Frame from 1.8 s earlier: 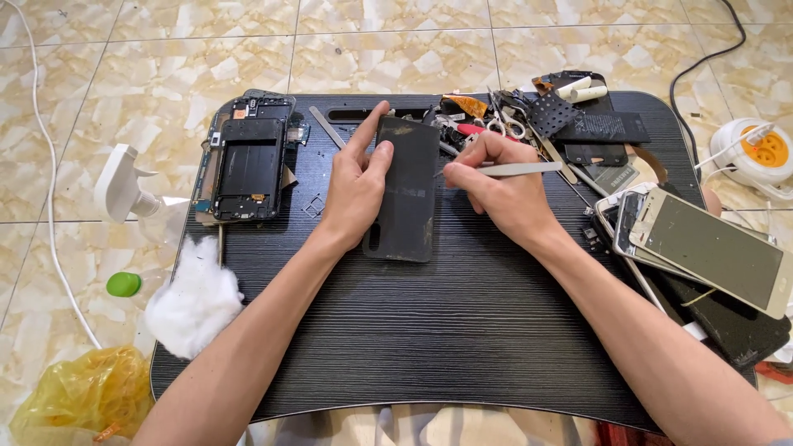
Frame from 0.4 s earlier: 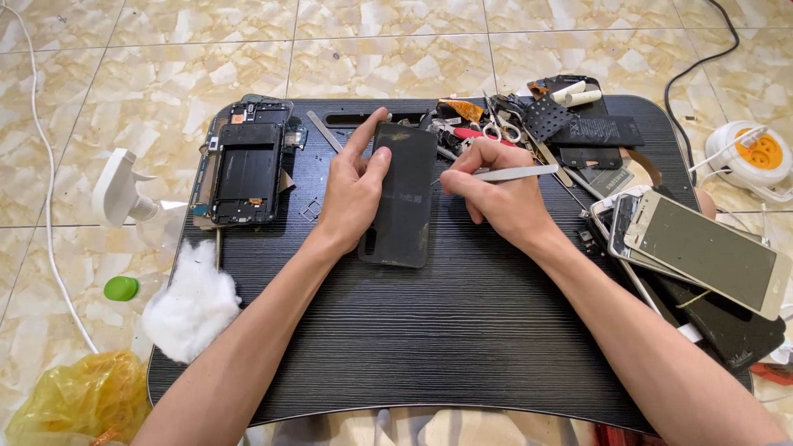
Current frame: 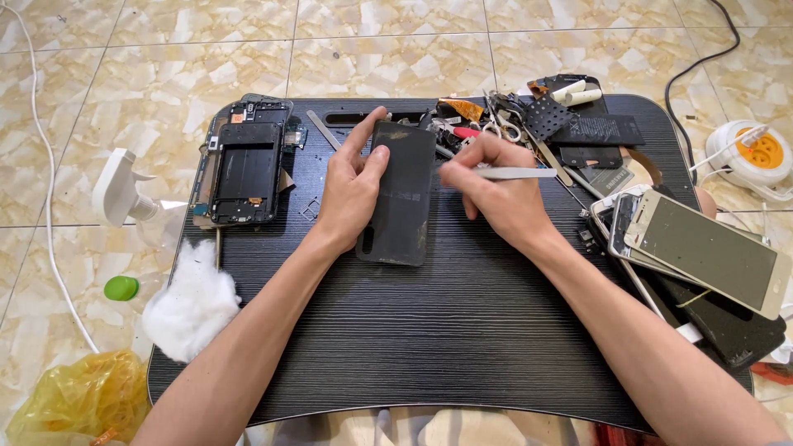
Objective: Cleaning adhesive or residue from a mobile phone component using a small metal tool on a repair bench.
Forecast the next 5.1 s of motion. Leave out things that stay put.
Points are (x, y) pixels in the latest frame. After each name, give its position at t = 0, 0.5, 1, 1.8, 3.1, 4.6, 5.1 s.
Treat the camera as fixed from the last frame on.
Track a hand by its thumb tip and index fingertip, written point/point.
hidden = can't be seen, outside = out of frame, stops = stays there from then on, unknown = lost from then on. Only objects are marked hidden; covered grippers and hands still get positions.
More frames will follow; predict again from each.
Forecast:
right hand: (447, 175)/(455, 178) (443, 175)/(453, 179) (446, 174)/(455, 177) (445, 187)/(455, 191) (442, 190)/(449, 192) (449, 176)/(457, 180) (448, 177)/(453, 182)

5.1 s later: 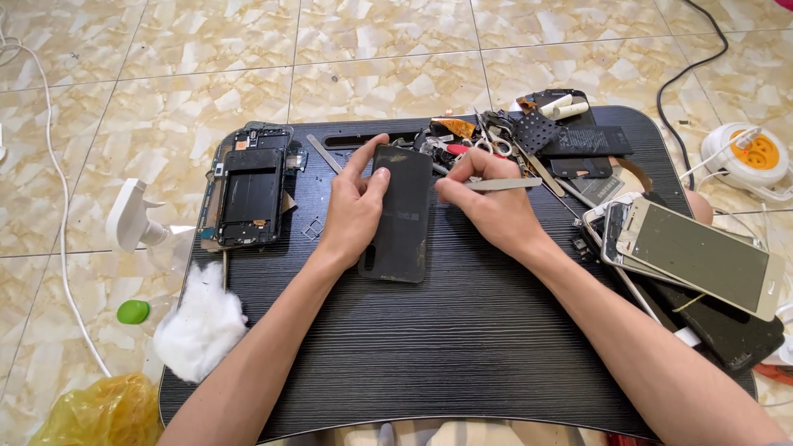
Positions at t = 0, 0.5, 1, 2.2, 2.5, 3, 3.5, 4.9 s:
black phone back cover: (398, 214) (398, 210) (396, 209) (387, 174) (387, 177) (397, 179) (393, 181) (398, 184)
metal tweezers: (487, 185) (489, 184) (485, 192) (464, 204) (461, 202) (466, 192) stops
left hand: (377, 170)/(385, 134) (376, 170)/(382, 132) (372, 168)/(374, 131) (375, 158)/(385, 137) (377, 156)/(385, 146) (389, 165)/(394, 161) (387, 165)/(397, 161) (391, 168)/(401, 172)
right hand: (440, 190)/(445, 194) (440, 189)/(446, 193) (433, 202)/(443, 203) (434, 189)/(439, 185) (426, 184)/(434, 190) (429, 170)/(438, 178) (430, 176)/(442, 190) (430, 176)/(438, 182)

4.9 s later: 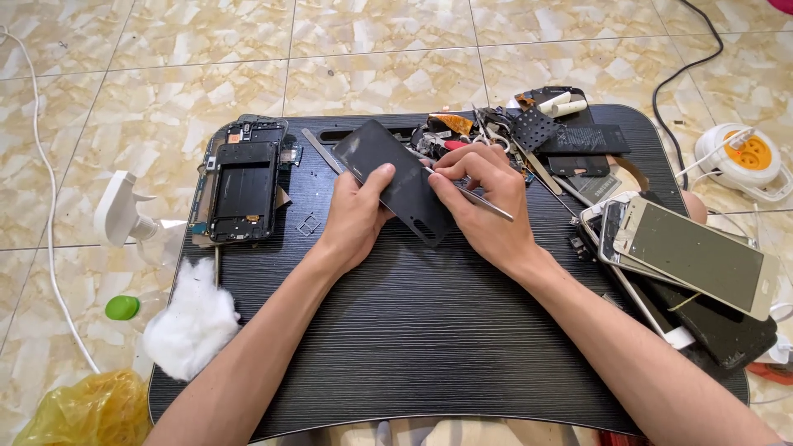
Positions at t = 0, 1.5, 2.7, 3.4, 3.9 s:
black phone back cover: (396, 181) (397, 188) (393, 187) (381, 182) (402, 193)
left hand: (390, 164)/(399, 168) (395, 161)/(392, 173) (386, 166)/(391, 178) (365, 155)/(373, 169) (390, 161)/(398, 176)

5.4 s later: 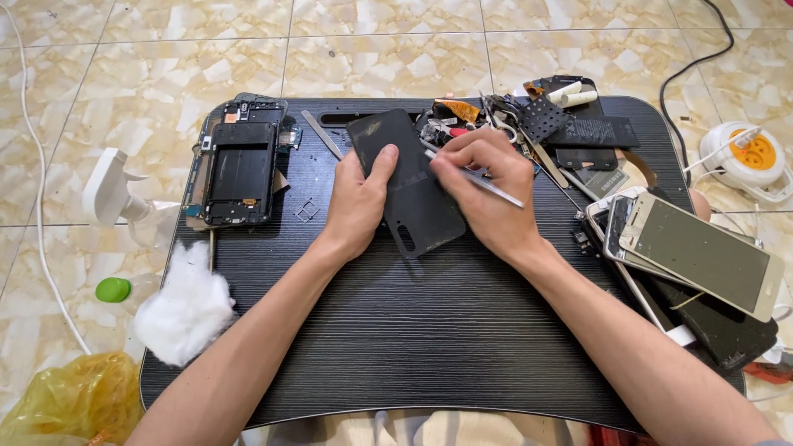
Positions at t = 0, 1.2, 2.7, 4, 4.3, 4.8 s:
left hand: (388, 147)/(402, 158) (389, 147)/(402, 156) (393, 149)/(404, 165) (398, 153)/(409, 164) stops

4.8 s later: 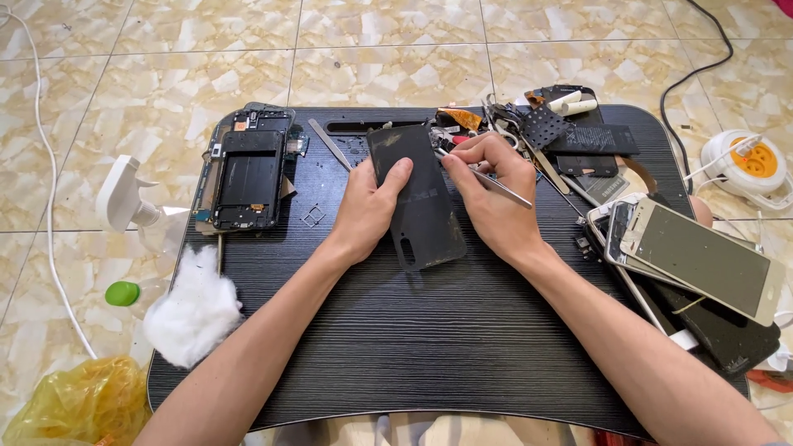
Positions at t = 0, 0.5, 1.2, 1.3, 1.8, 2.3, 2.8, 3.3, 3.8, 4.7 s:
black phone back cover: (416, 196) (418, 196) (417, 199) (416, 199) (418, 199) (419, 201) (419, 201) (419, 200) (420, 197) (426, 208)
metal tweezers: (484, 178) (481, 181) (483, 180) (482, 181) (486, 177) (486, 175) (483, 181) (480, 184) (501, 179) (494, 186)
left hand: (406, 160)/(414, 173) (405, 160)/(415, 176) (408, 161)/(417, 176) (405, 162)/(416, 175) (408, 162)/(418, 174) (411, 163)/(420, 178) (408, 163)/(418, 176) (409, 163)/(419, 178) (410, 162)/(418, 179) (423, 174)/(427, 180)
right hand: (444, 158)/(452, 165) (442, 160)/(449, 169) (441, 160)/(450, 166) (439, 161)/(450, 168) (446, 155)/(452, 164) (446, 155)/(452, 160) (440, 160)/(449, 168) (438, 163)/(450, 169) (464, 141)/(456, 140) (471, 143)/(468, 166)

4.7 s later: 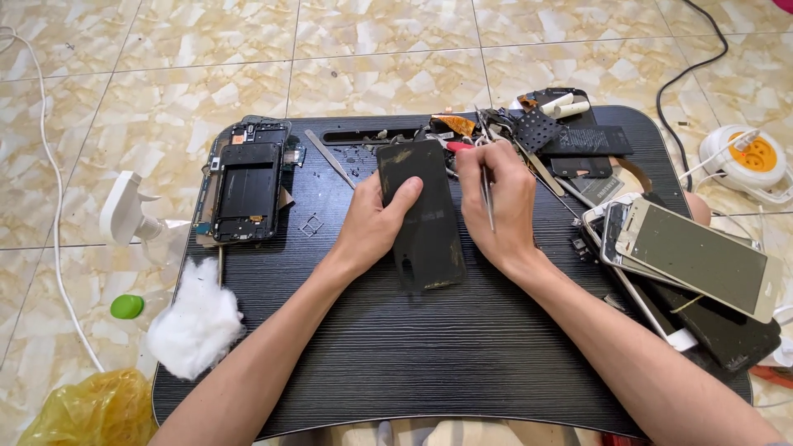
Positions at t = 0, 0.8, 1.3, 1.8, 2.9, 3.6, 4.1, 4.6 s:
metal tweezers: (487, 191) (498, 187) (481, 194) (477, 193) (476, 195) (466, 193) (483, 196) (479, 194)
left hand: (416, 181)/(422, 187) (424, 183)/(427, 189) (433, 191)/(436, 190) (428, 183)/(430, 186) (432, 189)/(434, 194) (410, 168)/(418, 182) (431, 186)/(431, 199) (425, 181)/(426, 193)
right hand: (462, 149)/(461, 172) (476, 141)/(469, 173) (455, 154)/(455, 178) (434, 168)/(453, 181) (448, 160)/(452, 168) (440, 172)/(436, 166) (443, 157)/(455, 194) (445, 166)/(441, 184)

